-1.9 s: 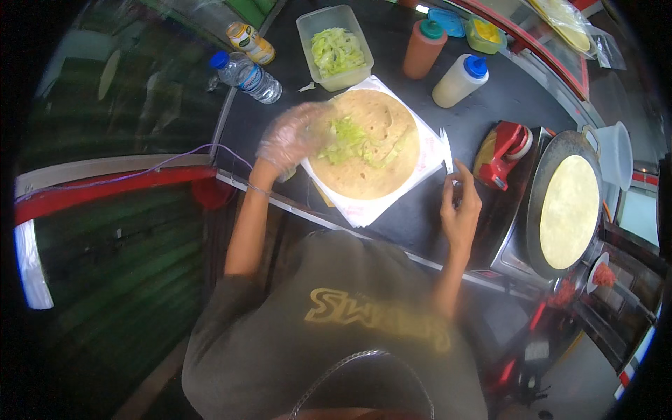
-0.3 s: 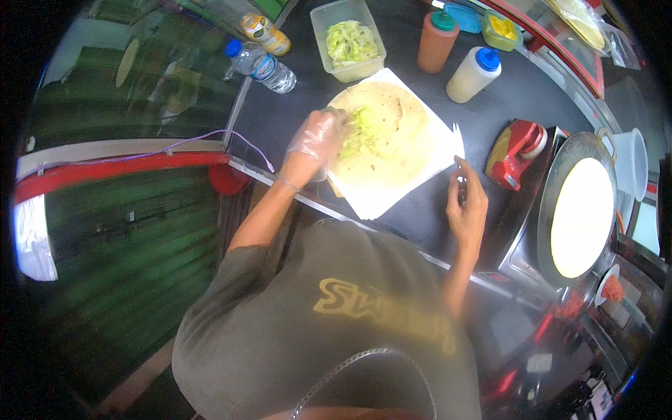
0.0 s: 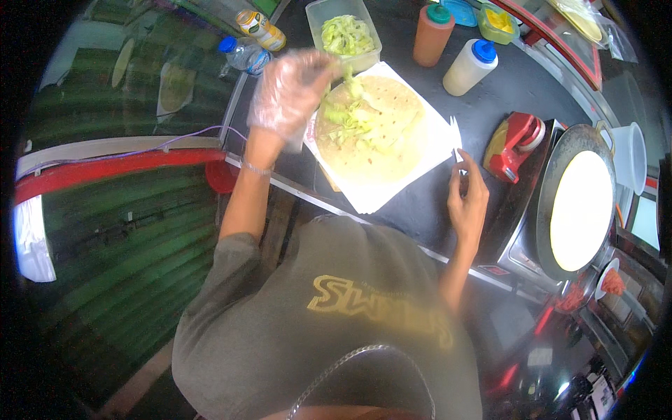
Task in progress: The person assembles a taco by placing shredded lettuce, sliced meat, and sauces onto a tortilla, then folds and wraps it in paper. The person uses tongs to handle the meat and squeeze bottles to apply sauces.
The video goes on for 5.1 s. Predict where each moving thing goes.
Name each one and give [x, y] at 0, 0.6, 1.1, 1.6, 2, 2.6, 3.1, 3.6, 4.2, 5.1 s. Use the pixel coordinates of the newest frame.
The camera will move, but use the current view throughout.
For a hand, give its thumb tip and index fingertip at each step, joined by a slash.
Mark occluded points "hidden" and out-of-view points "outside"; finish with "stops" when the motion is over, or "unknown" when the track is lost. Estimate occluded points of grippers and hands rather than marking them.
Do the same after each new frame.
handful of shredded lettuce: [345, 115] [353, 125] [378, 115] [376, 121] [376, 120] [370, 123] [372, 125] [373, 119] [380, 125] [367, 122]
left hand: [337, 72]/[331, 63] [357, 62]/[353, 38] [374, 118]/[385, 103] [364, 127]/[364, 116] [355, 126]/[369, 111] [363, 120]/[366, 113] [368, 121]/[366, 110] [357, 114]/[350, 102] [382, 139]/[392, 112] [351, 95]/[346, 88]
right hand: [457, 173]/[460, 152] [456, 173]/[458, 153] [448, 181]/[448, 166] [448, 178]/[448, 164] [449, 178]/[448, 165] [448, 177]/[447, 164] [448, 176]/[447, 163] [447, 175]/[447, 163] [446, 175]/[446, 164] [459, 162]/[464, 149]

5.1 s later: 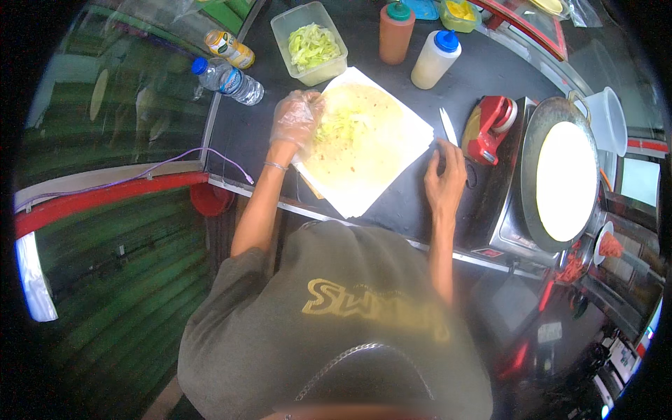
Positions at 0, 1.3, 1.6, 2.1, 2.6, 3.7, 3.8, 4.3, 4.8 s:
round tortilla: [353, 135] [358, 147] [361, 147] [361, 147] [391, 150] stops
white wrapping paper sheet: [355, 142] [358, 149] [361, 150] [361, 148] [387, 154] stops
handful of shredded lettuce: [340, 125] [379, 133] stops
metal tongs: hidden hidden hidden hidden hidden hidden hidden [563, 244] [581, 220]
left hand: [323, 102]/[317, 97] [298, 121]/[300, 113] [294, 122]/[302, 116] [277, 127]/[285, 120] [301, 135]/[300, 129] [318, 131]/[310, 128] [319, 130]/[309, 124] [318, 130]/[309, 117] [298, 118]/[292, 116]
right hand: [437, 154]/[440, 140] [424, 160]/[434, 159] [430, 166]/[440, 159] [423, 166]/[430, 162] [447, 167]/[447, 166] [445, 168]/[450, 167] [446, 177]/[454, 174] [560, 259]/[571, 256] [575, 231]/[567, 230]

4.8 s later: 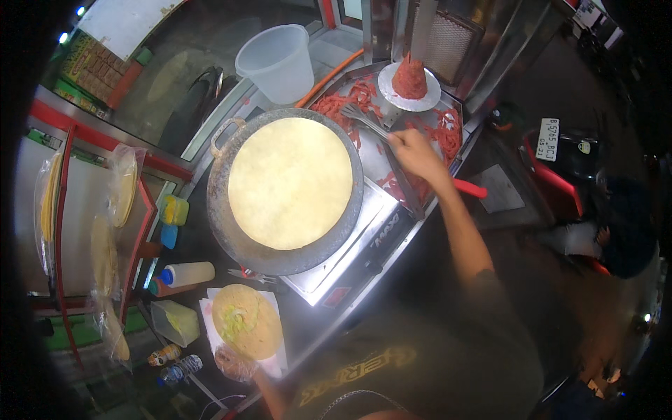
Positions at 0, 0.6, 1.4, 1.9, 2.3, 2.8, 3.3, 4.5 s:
metal tongs: [373, 125] [378, 109] [361, 102] [247, 329] [259, 320] [270, 323] [270, 329] [408, 145]
portion of red meat strips: [359, 99] [356, 85] [336, 72] [246, 324] [254, 326] stops
left hand: [221, 348]/[222, 348] [222, 348]/[223, 348] [227, 345]/[222, 344] [262, 342]/[237, 331] [254, 339]/[246, 334] [253, 352]/[243, 347] [251, 364]/[243, 358] [247, 341]/[241, 338]
right hand: [387, 135]/[389, 142] [401, 127]/[398, 113] [403, 123]/[398, 103] [273, 315]/[255, 312] [283, 305]/[269, 299] [296, 309]/[280, 302] [300, 320]/[281, 310] [420, 159]/[420, 141]

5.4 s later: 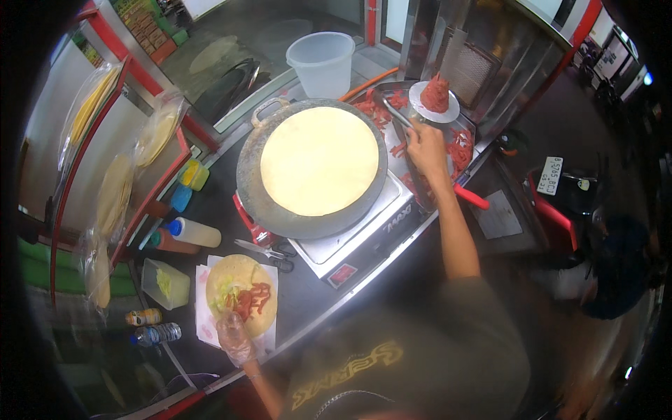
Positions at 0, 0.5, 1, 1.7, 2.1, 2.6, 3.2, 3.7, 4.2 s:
metal tongs: [398, 114] [402, 99] [251, 304] [274, 295] [276, 299] [276, 305] [276, 307] [316, 251] [423, 130]
portion of red meat strips: [378, 105] [356, 85] [230, 319] [234, 316] [247, 305] [252, 304] [253, 309] [252, 303] [252, 303]
left hand: [235, 316]/[229, 312] [254, 317]/[236, 307] [241, 326]/[223, 318] [242, 323]/[233, 318] [232, 318]/[228, 316] [252, 326]/[243, 315] [252, 327]/[240, 316] [249, 326]/[233, 316] [205, 213]/[187, 211]
right hand: [410, 130]/[409, 118] [429, 130]/[427, 111] [281, 294]/[263, 287] [298, 295]/[278, 286] [303, 297]/[283, 287] [305, 305]/[285, 296] [304, 308]/[285, 298] [361, 264]/[344, 246] [434, 145]/[432, 126]

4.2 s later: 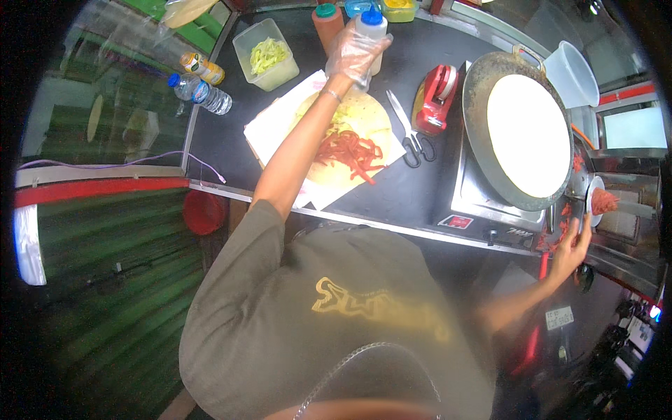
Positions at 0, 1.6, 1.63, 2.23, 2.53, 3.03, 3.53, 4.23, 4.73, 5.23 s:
white squeeze bottle with blue cap: [369, 40] [402, 153] [412, 147] [420, 143] [447, 104] [397, 112] [402, 87] [353, 73] [329, 99] [384, 91]
left hand: [393, 44]/[372, 24] [252, 167]/[251, 160] stops
right hand: [576, 224]/[584, 213] [387, 148]/[437, 111] [392, 149]/[442, 116] [417, 123]/[444, 108] [434, 101]/[471, 89] [395, 89]/[433, 57] [393, 80]/[424, 59] [345, 65]/[370, 53] [324, 83]/[344, 62] [377, 76]/[400, 60]

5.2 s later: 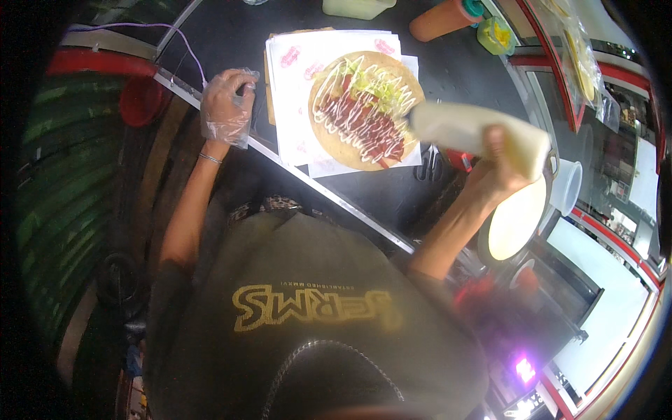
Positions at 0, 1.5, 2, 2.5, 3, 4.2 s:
white squeeze bottle with blue cap: [477, 134] [482, 57] [488, 64] stops
red sauce squeeze bottle with teal cap: [445, 18] [445, 18] [447, 19] [564, 338] [399, 108] [431, 132]
left hand: [248, 88]/[252, 80] [490, 79]/[488, 40] [467, 25]/outside [247, 51]/[255, 25] [237, 76]/[239, 61] [382, 119]/[391, 106]
right hand: [487, 123]/[503, 118] [406, 235]/[442, 232] [393, 184]/[398, 166] [535, 233]/[568, 237] [382, 98]/[413, 99] [319, 164]/[368, 139]

